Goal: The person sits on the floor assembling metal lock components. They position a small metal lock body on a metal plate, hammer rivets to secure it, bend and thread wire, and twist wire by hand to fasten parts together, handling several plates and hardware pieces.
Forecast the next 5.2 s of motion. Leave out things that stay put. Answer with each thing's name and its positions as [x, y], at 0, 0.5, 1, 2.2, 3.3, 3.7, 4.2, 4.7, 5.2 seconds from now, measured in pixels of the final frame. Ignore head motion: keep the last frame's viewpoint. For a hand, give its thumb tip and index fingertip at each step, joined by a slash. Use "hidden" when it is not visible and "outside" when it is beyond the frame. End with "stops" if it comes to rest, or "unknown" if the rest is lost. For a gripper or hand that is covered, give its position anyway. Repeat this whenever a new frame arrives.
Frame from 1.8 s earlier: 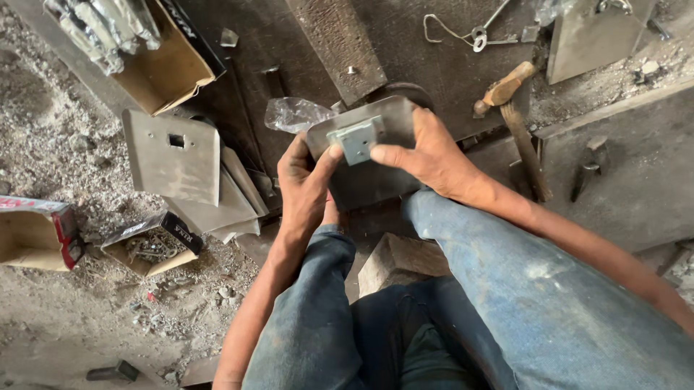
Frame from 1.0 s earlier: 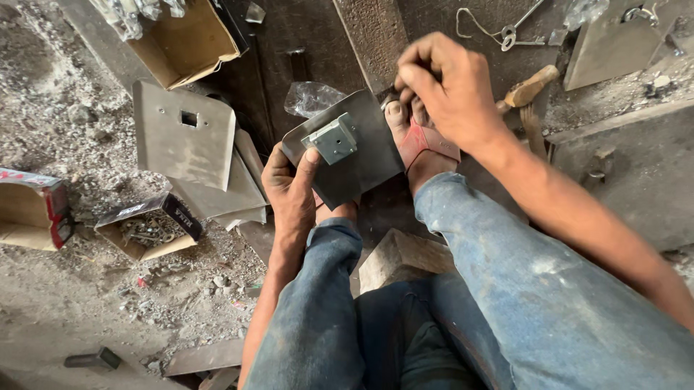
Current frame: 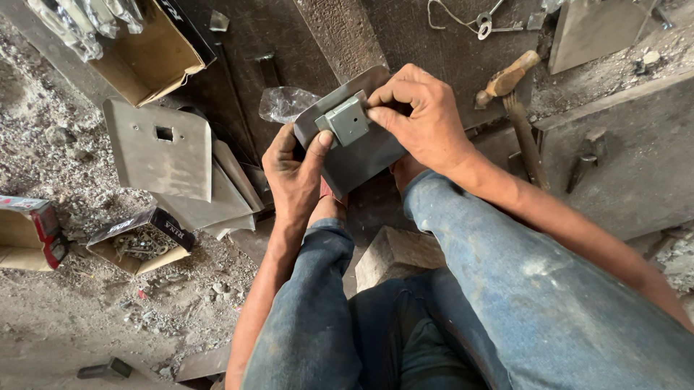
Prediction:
square metal plate: [352, 132] [341, 140] [343, 145] [303, 166] [244, 104] [228, 160] [233, 168] [216, 64] [212, 77]
small metal lock body: [346, 120] [338, 129] [340, 132] [293, 175] [248, 155] [253, 199] [264, 207] [256, 111] [251, 117]
left hand: [327, 135]/[319, 123] [319, 145]/[310, 127] [321, 150]/[316, 138] [277, 159]/[282, 153] [192, 157]/[236, 152] [211, 204]/[218, 184] [223, 214]/[227, 190] [213, 96]/[220, 75] [214, 94]/[238, 92]
right hand: [372, 112]/[374, 103] [363, 116]/[377, 108] [365, 118]/[372, 110] [326, 195]/[317, 180] [294, 161]/[297, 143] [310, 181]/[278, 171] [276, 202]/[273, 180] [250, 98]/outside [226, 116]/[196, 2]

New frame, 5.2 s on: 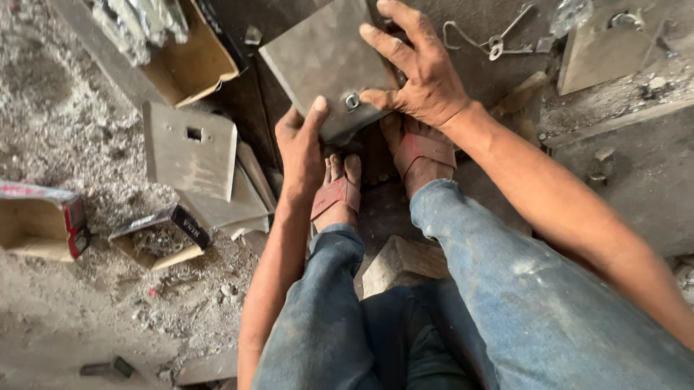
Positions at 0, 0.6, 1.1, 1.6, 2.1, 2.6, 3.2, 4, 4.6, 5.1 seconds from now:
square metal plate: [327, 67] [327, 64] [331, 65] [325, 85] [320, 79] [318, 72] [317, 71] [316, 65] [314, 65] [311, 68]
small metal lock body: [352, 101] [351, 100] [352, 101] [344, 117] [341, 108] [340, 107] stops
wooden-handled hammer: [523, 115] [523, 115] [523, 115] [522, 124] [449, 173] [427, 166] [436, 131] [438, 178] [398, 106] [405, 104]
left hand: [326, 81]/[337, 82] [330, 65]/[333, 69] [336, 50]/[324, 49] [326, 67]/[316, 63] [319, 66]/[313, 65] [315, 66]/[311, 62] [317, 64]/[312, 61] [316, 61]/[309, 57] [312, 58]/[308, 56] [312, 54]/[305, 51]
right hand: [334, 99]/[337, 7] [339, 103]/[324, 9] [373, 102]/[382, 17] [515, 141]/[530, 143] [446, 162]/[441, 153] [432, 143]/[445, 137] [446, 134]/[454, 124] [441, 139]/[451, 130] [426, 125]/[453, 122] [434, 118]/[456, 114]

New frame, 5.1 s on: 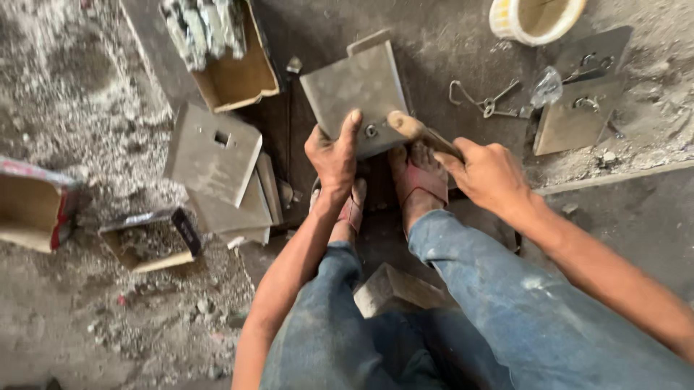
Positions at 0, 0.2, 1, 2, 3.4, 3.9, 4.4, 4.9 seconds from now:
square metal plate: [355, 100] [358, 98] hidden [396, 202] [377, 152] [375, 134] [370, 141] [365, 142]
small metal lock body: [371, 131] [372, 129] hidden hidden [363, 140] [368, 120] [358, 129] [355, 130]
wooden-handled hammer: [429, 138] [454, 151] [504, 130] [504, 130] [504, 130] [504, 130] [504, 130] [431, 151]
left hand: [360, 88]/[350, 86] [361, 86]/[353, 84] [375, 197]/[374, 190] [388, 189]/[369, 139] [353, 116]/[347, 115] [369, 95]/[341, 78] [372, 113]/[323, 81] [367, 118]/[327, 91]
right hand: [443, 158]/[460, 158] [456, 167]/[472, 166] [404, 208]/[385, 165] [419, 203]/[392, 187] [375, 128]/[394, 76] [360, 101]/[390, 30] [450, 166]/[473, 142] [444, 176]/[454, 172]

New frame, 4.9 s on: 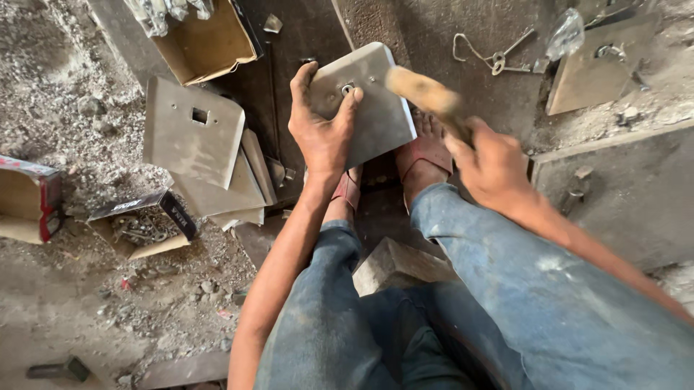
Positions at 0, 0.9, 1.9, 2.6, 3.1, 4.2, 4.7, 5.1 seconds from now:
wooden-handled hammer: [442, 108] [402, 119] [478, 160] [559, 244] [411, 106] [446, 141] [432, 92] [466, 105]
left hand: [362, 76]/[312, 45] [365, 84]/[310, 46] [359, 85]/[304, 48] [361, 84]/[308, 48] [363, 80]/[305, 44] [360, 80]/[307, 45] [362, 81]/[307, 45] [344, 104]/[277, 56]
right hand: [451, 141]/[463, 135] [423, 123]/[439, 121] [453, 125]/[453, 128] [465, 124]/[474, 114] [439, 120]/[456, 115] [437, 125]/[454, 122] [445, 113]/[465, 115] [472, 128]/[483, 117]

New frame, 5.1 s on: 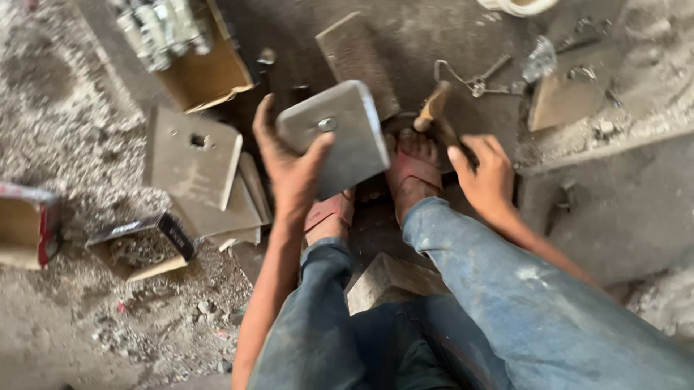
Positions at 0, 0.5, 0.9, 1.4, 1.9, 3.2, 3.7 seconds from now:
square metal plate: [336, 139] [364, 150] [379, 148] [381, 156] [371, 145] [405, 127] [396, 135]
small metal lock body: [326, 125] [351, 140] [380, 130] [375, 137] [372, 136] [393, 126] [390, 129]
wooden-handled hammer: [447, 128] [441, 105] stops
keys on a wire loop: [478, 85] [485, 80] [476, 78] [431, 123] [402, 143] [411, 168] [415, 164]
left hand: [332, 133]/[268, 91] [306, 145]/[341, 119] [349, 117]/[362, 109] [354, 124]/[362, 142] [364, 138]/[353, 142] [375, 162]/[378, 125] [384, 165]/[381, 128]
right hand: [455, 148]/[464, 138] [475, 68]/[496, 68] [472, 69]/[481, 63] [444, 124]/[437, 122] [409, 145]/[407, 136] [407, 155]/[394, 166] [433, 139]/[446, 109]

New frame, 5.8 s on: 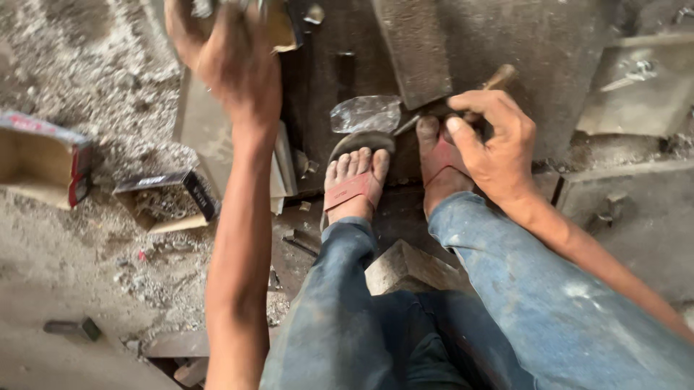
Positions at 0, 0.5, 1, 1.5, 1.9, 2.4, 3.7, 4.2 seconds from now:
small metal lock body: hidden [409, 144] [397, 147] [411, 125] [414, 133] [444, 164] [364, 141] [367, 121]
small clear plastic bag: hidden [414, 142] [398, 151] [419, 126] [411, 135] [330, 174] [404, 206] [404, 206]
right hand: [455, 120]/[456, 105] [429, 142]/[432, 145] [420, 182]/[417, 169] [457, 126]/[449, 131] [451, 119]/[438, 121] [439, 133]/[415, 128] [422, 160]/[407, 133] [416, 155]/[416, 128]

